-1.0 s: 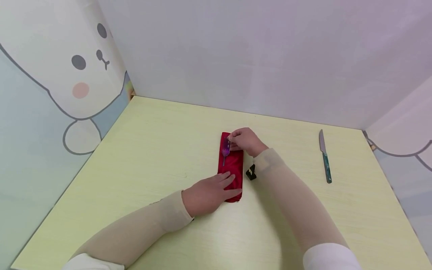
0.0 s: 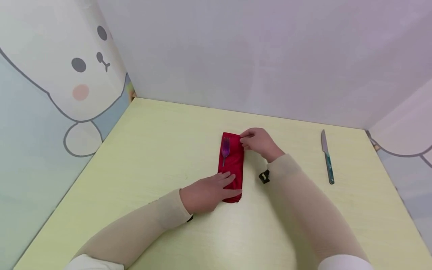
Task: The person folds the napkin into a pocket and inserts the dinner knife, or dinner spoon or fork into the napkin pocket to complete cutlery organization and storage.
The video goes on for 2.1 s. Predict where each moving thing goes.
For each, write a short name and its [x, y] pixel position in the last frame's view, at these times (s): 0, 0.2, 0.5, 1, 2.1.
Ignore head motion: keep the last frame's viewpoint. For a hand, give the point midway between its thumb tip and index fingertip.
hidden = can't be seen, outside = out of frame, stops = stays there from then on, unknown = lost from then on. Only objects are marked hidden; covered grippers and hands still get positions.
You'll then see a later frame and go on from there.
right hand: [242, 138] [258, 140] [297, 132] unknown

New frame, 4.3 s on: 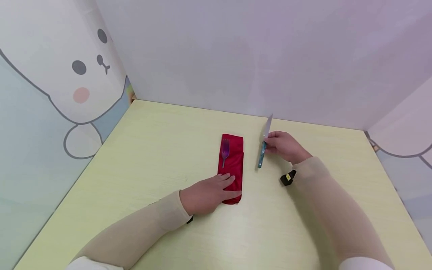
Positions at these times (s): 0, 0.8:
dinner knife with teal handle: [265, 143] [250, 125]
right hand: [266, 140] [251, 123]

